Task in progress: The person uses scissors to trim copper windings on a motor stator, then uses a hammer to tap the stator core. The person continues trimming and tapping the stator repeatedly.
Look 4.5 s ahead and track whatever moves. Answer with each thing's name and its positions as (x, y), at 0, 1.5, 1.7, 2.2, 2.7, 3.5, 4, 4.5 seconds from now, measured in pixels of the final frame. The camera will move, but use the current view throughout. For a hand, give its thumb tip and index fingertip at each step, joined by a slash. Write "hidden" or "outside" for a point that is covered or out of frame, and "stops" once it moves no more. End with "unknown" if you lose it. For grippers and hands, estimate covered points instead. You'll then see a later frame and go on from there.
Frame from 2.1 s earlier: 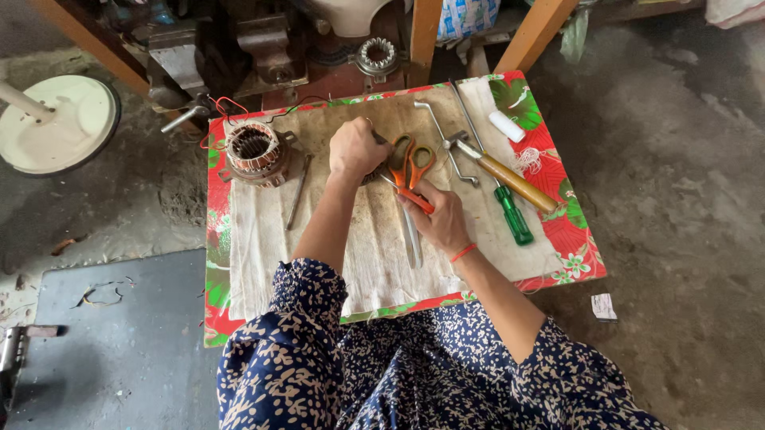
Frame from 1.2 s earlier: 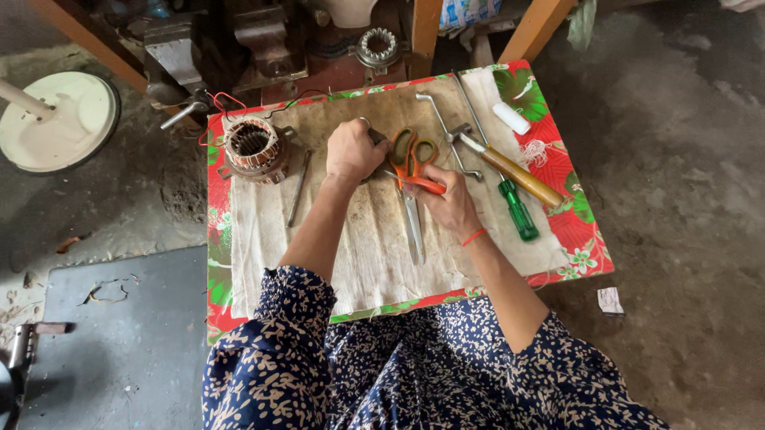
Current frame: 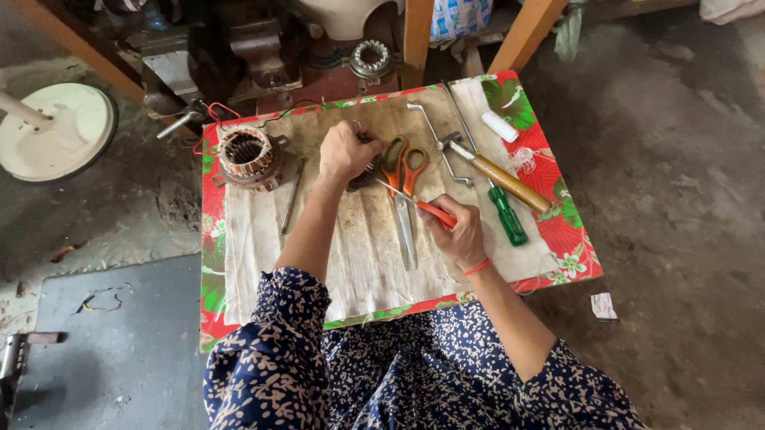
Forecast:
small red-orange scissors: (421, 204) (401, 195) (403, 196) (408, 191) (418, 193) (455, 159) (438, 181) (429, 184)
left hand: (384, 144)/(375, 139) (393, 139)/(362, 142) (392, 148)/(364, 149) (379, 150)/(366, 150) (378, 138)/(356, 141) (391, 135)/(370, 134) (375, 126)/(366, 131) (379, 126)/(360, 132)
right hand: (418, 210)/(428, 214) (394, 200)/(406, 198) (396, 196)/(412, 201) (398, 190)/(420, 200) (411, 193)/(425, 201) (479, 156)/(470, 164) (443, 179)/(452, 191) (430, 182)/(449, 197)

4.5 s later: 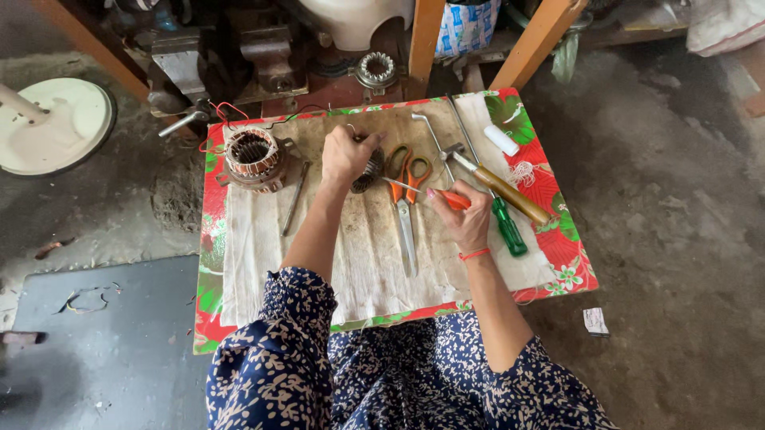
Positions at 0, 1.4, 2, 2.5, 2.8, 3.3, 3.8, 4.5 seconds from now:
small red-orange scissors: (430, 192) (407, 193) (413, 189) (433, 198) (451, 179) (437, 201) (429, 199) (405, 200)
left hand: (382, 134)/(363, 139) (388, 155)/(366, 155) (388, 154)/(369, 155) (383, 144)/(362, 147) (384, 145)/(365, 147) (382, 140)/(374, 145) (379, 139)/(368, 140) (399, 147)/(373, 149)
right hand: (432, 190)/(450, 205) (399, 194)/(412, 200) (402, 191)/(424, 206) (433, 197)/(450, 212) (470, 174)/(460, 190) (457, 198)/(460, 211) (439, 195)/(448, 210) (397, 201)/(401, 189)

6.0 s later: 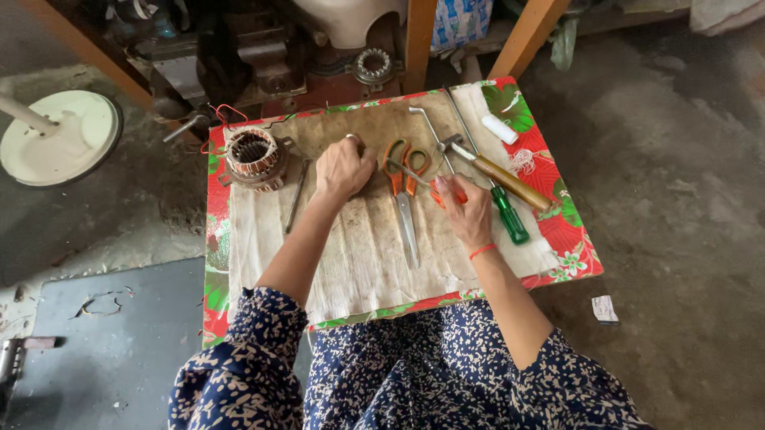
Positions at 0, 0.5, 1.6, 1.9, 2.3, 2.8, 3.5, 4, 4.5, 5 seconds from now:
small red-orange scissors: (430, 186) (426, 194) (425, 197) (423, 196) (405, 197) (404, 192) (403, 198) (435, 189) (434, 191) (430, 196)
left hand: (372, 147)/(363, 150) (373, 140)/(353, 141) (371, 136)/(354, 138) (374, 137)/(357, 138) (380, 141)/(366, 147) (384, 142)/(366, 149) (377, 144)/(361, 150) (334, 136)/(330, 116) (389, 161)/(374, 158) (371, 142)/(365, 143)
right hand: (439, 180)/(443, 185) (450, 182)/(436, 195) (441, 191)/(443, 206) (436, 192)/(440, 204) (403, 202)/(416, 205) (403, 191)/(420, 201) (404, 207)/(414, 203) (451, 187)/(448, 201) (449, 184)/(454, 207) (442, 194)/(445, 210)

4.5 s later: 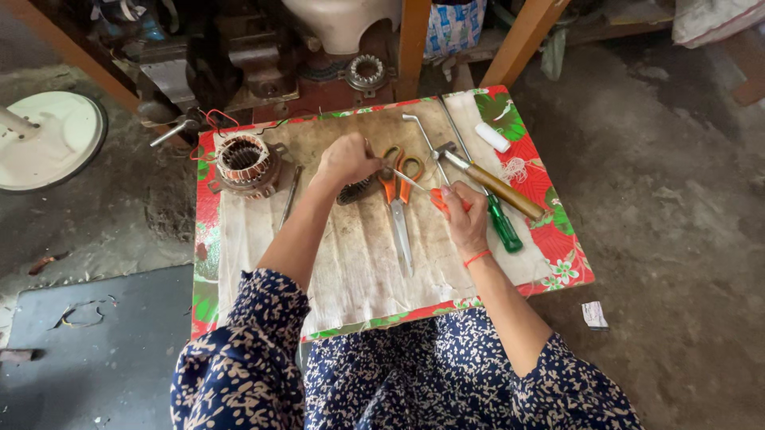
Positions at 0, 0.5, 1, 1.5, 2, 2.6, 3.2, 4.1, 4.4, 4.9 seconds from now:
small red-orange scissors: (432, 193) (428, 199) (420, 204) (418, 202) (417, 201) (390, 196) (401, 190) (419, 204) (417, 204) (396, 196)
bare slotted steel stator core: (359, 180) (357, 168) (359, 169) (358, 167) (361, 168) (358, 167) (363, 166) stops
left hand: (387, 164)/(371, 160) (369, 144)/(363, 145) (373, 143)/(351, 141) (372, 143)/(349, 140) (377, 141)/(356, 135) (381, 150)/(364, 146) (383, 148)/(363, 147) (384, 148)/(365, 144) (383, 148)/(366, 142) (383, 148)/(361, 134)
right hand: (446, 187)/(451, 210) (440, 197)/(442, 213) (427, 205)/(435, 212) (427, 204)/(432, 210) (424, 201)/(430, 208) (393, 209)/(398, 200) (400, 188)/(411, 197) (429, 208)/(428, 204) (423, 206)/(423, 202) (398, 202)/(403, 195)

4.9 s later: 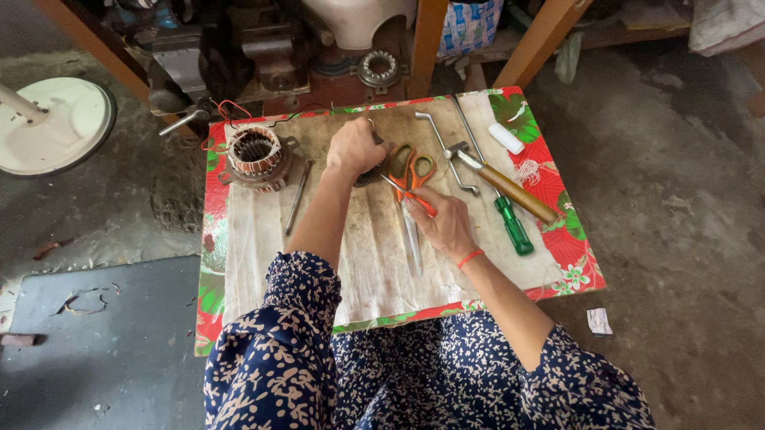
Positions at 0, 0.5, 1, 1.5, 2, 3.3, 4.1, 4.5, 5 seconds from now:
small red-orange scissors: (408, 195) (410, 186) (415, 186) (410, 196) (431, 214) (448, 213) stops
bare slotted steel stator core: (373, 161) (373, 162) (374, 162) (375, 164) (354, 174) (366, 191) stops
wooden-handled hammer: (502, 183) (502, 183) (502, 183) (502, 183) (502, 183) (403, 195) (401, 193) (401, 188) (402, 205)
left hand: (394, 146)/(371, 132) (392, 147)/(372, 145) (392, 148)/(370, 144) (393, 148)/(373, 145) (360, 150)/(354, 157) (385, 218)/(326, 154) (386, 216)/(327, 154) (385, 218)/(330, 156) (386, 218)/(336, 156)
right hand: (409, 201)/(413, 194) (410, 182)/(419, 194) (417, 179)/(422, 198) (409, 205)/(414, 196) (426, 230)/(435, 216) (413, 204)/(410, 185) (418, 206)/(413, 179) (423, 200)/(418, 172) (416, 210)/(406, 181)

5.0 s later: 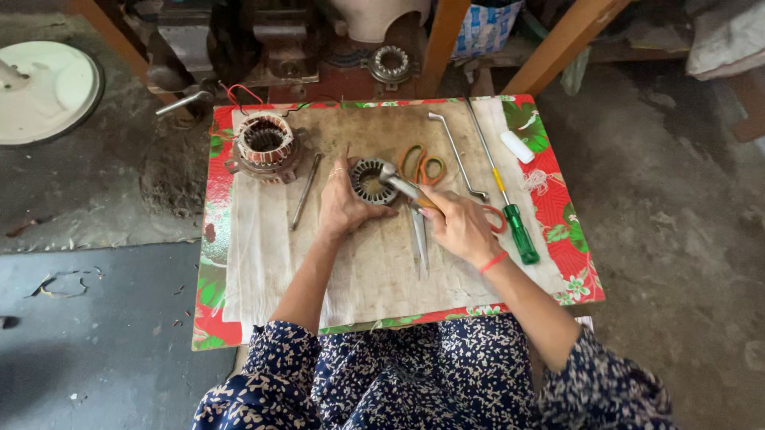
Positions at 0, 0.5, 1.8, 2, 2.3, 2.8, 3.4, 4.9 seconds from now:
wooden-handled hammer: (427, 201) (419, 192) (405, 179) (403, 181) (399, 187) (394, 203) (398, 197) (411, 197)
left hand: (393, 212)/(347, 146) (395, 213)/(346, 146) (392, 213)/(342, 146) (392, 213)/(340, 147) (391, 211)/(339, 144) (389, 212)/(323, 133) (387, 213)/(327, 134) (387, 210)/(334, 139)
right hand: (427, 207)/(420, 177) (421, 204)/(417, 180) (406, 186)/(407, 170) (400, 191)/(401, 174) (398, 195)/(398, 180) (394, 205)/(395, 195) (401, 206)/(405, 189) (413, 202)/(417, 183)

